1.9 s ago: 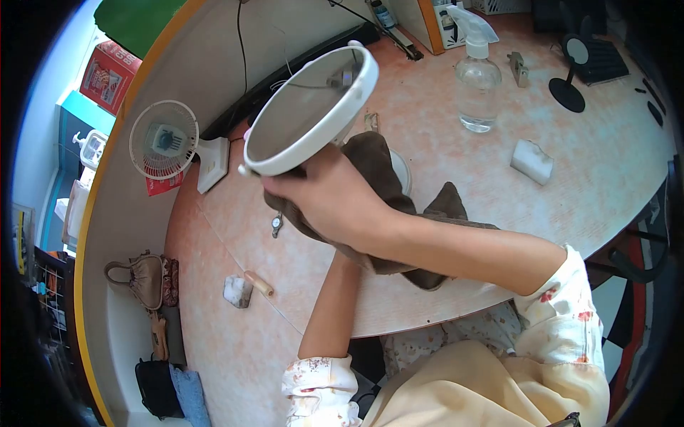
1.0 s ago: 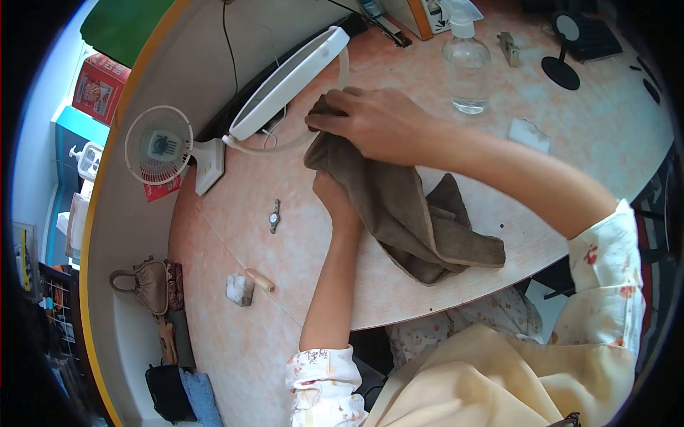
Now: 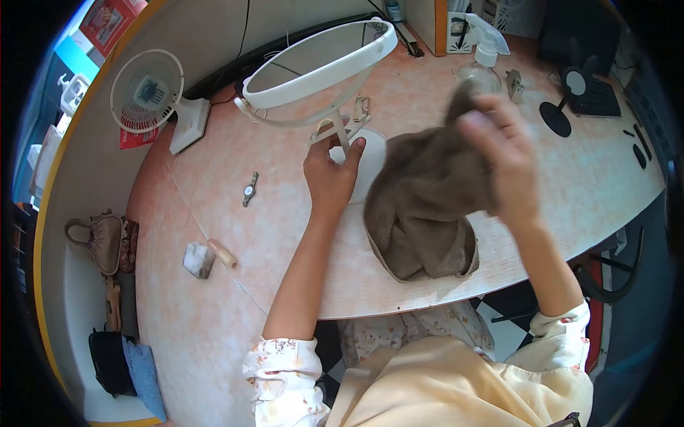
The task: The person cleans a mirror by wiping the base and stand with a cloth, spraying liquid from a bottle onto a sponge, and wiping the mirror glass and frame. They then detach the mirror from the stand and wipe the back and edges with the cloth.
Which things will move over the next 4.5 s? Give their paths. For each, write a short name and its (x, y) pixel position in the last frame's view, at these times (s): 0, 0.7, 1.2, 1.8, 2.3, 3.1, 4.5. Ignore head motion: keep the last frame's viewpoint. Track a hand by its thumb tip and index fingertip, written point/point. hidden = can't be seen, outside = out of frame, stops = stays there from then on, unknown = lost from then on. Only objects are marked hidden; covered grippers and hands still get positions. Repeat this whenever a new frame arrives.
white vanity mirror with pink ears: (318, 67) (342, 56) (326, 56) (325, 64) (312, 64) (325, 74) (304, 93)
brown cloth: (427, 197) (398, 209) (404, 210) (403, 210) (399, 214) (405, 214) (400, 226)
left hand: (360, 138)/(343, 124) (344, 152)/(341, 144) (347, 146)/(343, 131) (349, 147)/(342, 124) (338, 135)/(331, 122) (349, 136)/(337, 135) (313, 128)/(313, 120)
right hand: (464, 121)/(463, 106) (350, 142)/(333, 122) (385, 134)/(385, 118) (375, 136)/(378, 117) (360, 150)/(355, 123) (363, 116)/(357, 114) (351, 169)/(357, 153)

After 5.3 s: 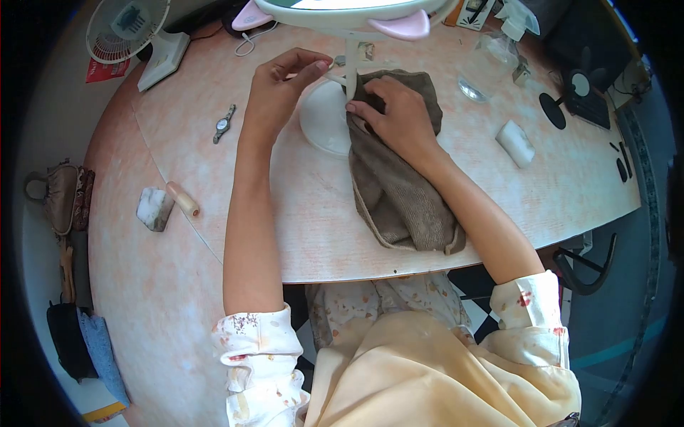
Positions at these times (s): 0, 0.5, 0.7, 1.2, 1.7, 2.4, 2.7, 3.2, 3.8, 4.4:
white vanity mirror with pink ears: (347, 12) (386, 16) (377, 18) (368, 21) (367, 17) (376, 19) (387, 16) (366, 10) (355, 4) outside
brown cloth: (400, 181) (408, 193) (410, 189) (415, 205) (385, 217) (433, 198) (434, 212) (424, 206) (429, 209) (457, 204)
left hand: (326, 64)/(328, 60) (327, 73)/(332, 65) (326, 94)/(320, 57) (336, 181)/(307, 92) (328, 172)/(294, 90) (344, 175)/(299, 90) (340, 178)/(303, 90) (343, 176)/(304, 91) (345, 174)/(305, 91) (320, 82)/(288, 48)
right hand: (351, 106)/(367, 95) (371, 123)/(372, 102) (366, 126)/(359, 109) (375, 146)/(372, 134) (322, 162)/(312, 144) (386, 135)/(372, 118) (412, 154)/(395, 141) (384, 128)/(380, 106) (391, 145)/(377, 131) (453, 108)/(440, 102)

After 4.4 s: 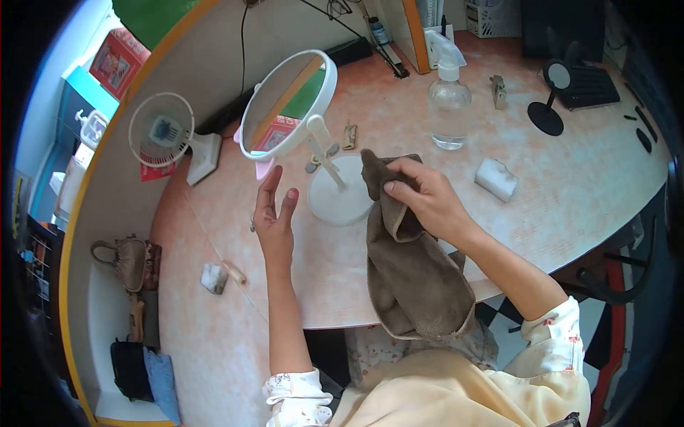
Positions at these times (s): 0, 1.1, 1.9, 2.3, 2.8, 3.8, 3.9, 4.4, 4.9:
white vanity mirror with pink ears: (289, 107) (296, 89) (278, 99) (252, 118) (253, 118) (251, 119) (256, 116) (250, 117) (260, 128)
brown cloth: (414, 262) (408, 262) (401, 283) (400, 244) (406, 257) (400, 253) stops
clean white sponge: (496, 179) (496, 179) (496, 179) (496, 179) (496, 179) (496, 179) (493, 176) (334, 160) (297, 172)
left hand: (297, 191)/(274, 166) (336, 180)/(304, 130) (310, 126)/(257, 93) (238, 159)/(224, 136) (215, 140)/(224, 129) (258, 156)/(249, 142) (270, 153)/(260, 141) (271, 162)/(272, 153) (269, 160)/(276, 154)
right hand: (390, 186)/(385, 180) (354, 202)/(348, 185) (346, 227)/(341, 219) (383, 141)/(381, 135) (357, 180)/(347, 167) (483, 171)/(488, 147) (492, 189)/(497, 163) (334, 169)/(323, 142) (304, 168)/(297, 165)

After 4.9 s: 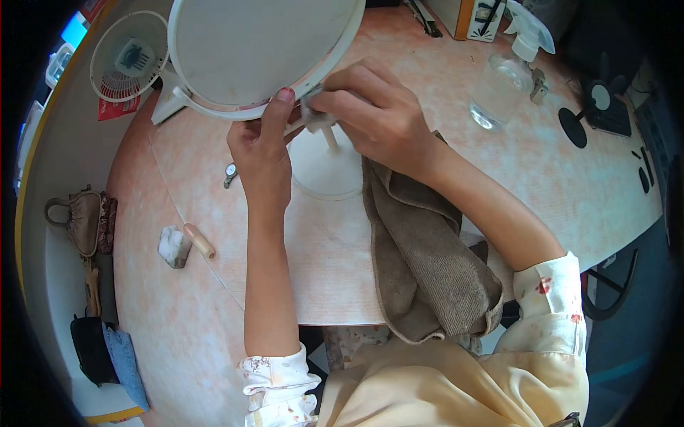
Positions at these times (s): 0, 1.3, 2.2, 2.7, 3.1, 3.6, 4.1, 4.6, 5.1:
white vanity mirror with pink ears: (264, 48) (259, 46) (231, 65) (229, 70) (230, 69) (240, 60) stops
clean white sponge: (318, 114) (381, 84) (313, 140) (333, 141) (302, 140) (320, 136) (313, 128) (317, 141) (314, 134)
left hand: (277, 91)/(284, 85) (277, 88)/(276, 86) (269, 95)/(263, 93) (268, 91)/(263, 92) (268, 91)/(266, 94) (263, 88)/(270, 95) (266, 94)/(274, 99) (259, 93)/(261, 93) (262, 93)/(270, 93)
right hand: (331, 110)/(324, 104) (385, 78)/(381, 63) (328, 143)/(306, 137) (342, 148)/(320, 139) (308, 141)/(298, 136) (320, 140)/(316, 127) (312, 126)/(304, 115) (326, 144)/(315, 131) (321, 136)/(309, 122)

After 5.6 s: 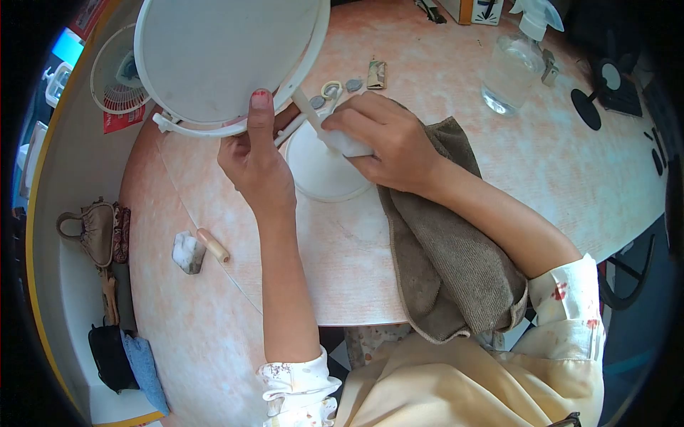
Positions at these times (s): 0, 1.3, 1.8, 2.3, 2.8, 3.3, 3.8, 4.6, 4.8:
white vanity mirror with pink ears: (230, 59) (234, 58) (242, 41) (242, 35) (234, 51) (233, 59) stops
clean white sponge: (346, 140) (348, 123) (348, 118) (339, 112) (353, 106) (358, 81) (370, 105) (367, 90) (347, 106)
left hand: (256, 89)/(267, 92) (259, 92)/(271, 91) (260, 92)/(272, 86) (261, 93)/(273, 88) (260, 90)/(269, 87) (270, 89)/(270, 82) stops
right hand: (353, 145)/(330, 122) (346, 128)/(335, 108) (352, 127)/(341, 102) (344, 122)/(332, 96) (345, 114)/(346, 92) (350, 91)/(350, 73) (364, 100)/(371, 92) (357, 95)/(360, 71) (338, 115)/(336, 90)

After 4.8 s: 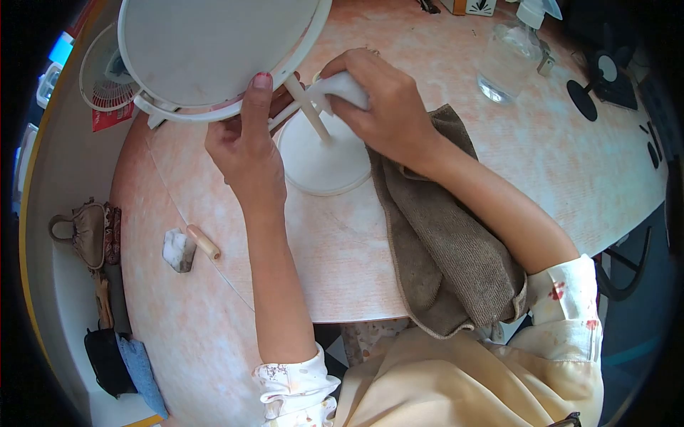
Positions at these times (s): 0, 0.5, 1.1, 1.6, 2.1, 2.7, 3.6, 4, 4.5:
white vanity mirror with pink ears: (223, 46) (226, 47) (234, 62) (230, 67) (236, 66) (238, 68) (251, 61) (240, 61) (244, 59)
clean white sponge: (340, 92) (342, 126) (324, 148) (339, 138) (354, 131) (345, 178) (376, 165) (372, 160) (332, 82)
left hand: (261, 75)/(260, 75) (264, 74)/(262, 69) (261, 73)/(267, 71) (256, 73)/(262, 74) (257, 77)/(260, 75) (257, 74)/(263, 71) (275, 66)/(277, 67) (269, 67)/(272, 64) (263, 66)/(272, 63)
right hand: (330, 101)/(329, 75) (339, 134)/(335, 114) (338, 151)/(324, 147) (357, 137)/(335, 132) (365, 130)/(345, 128) (370, 174)/(340, 174) (391, 163)/(369, 166) (390, 150)/(363, 153) (323, 102)/(314, 88)

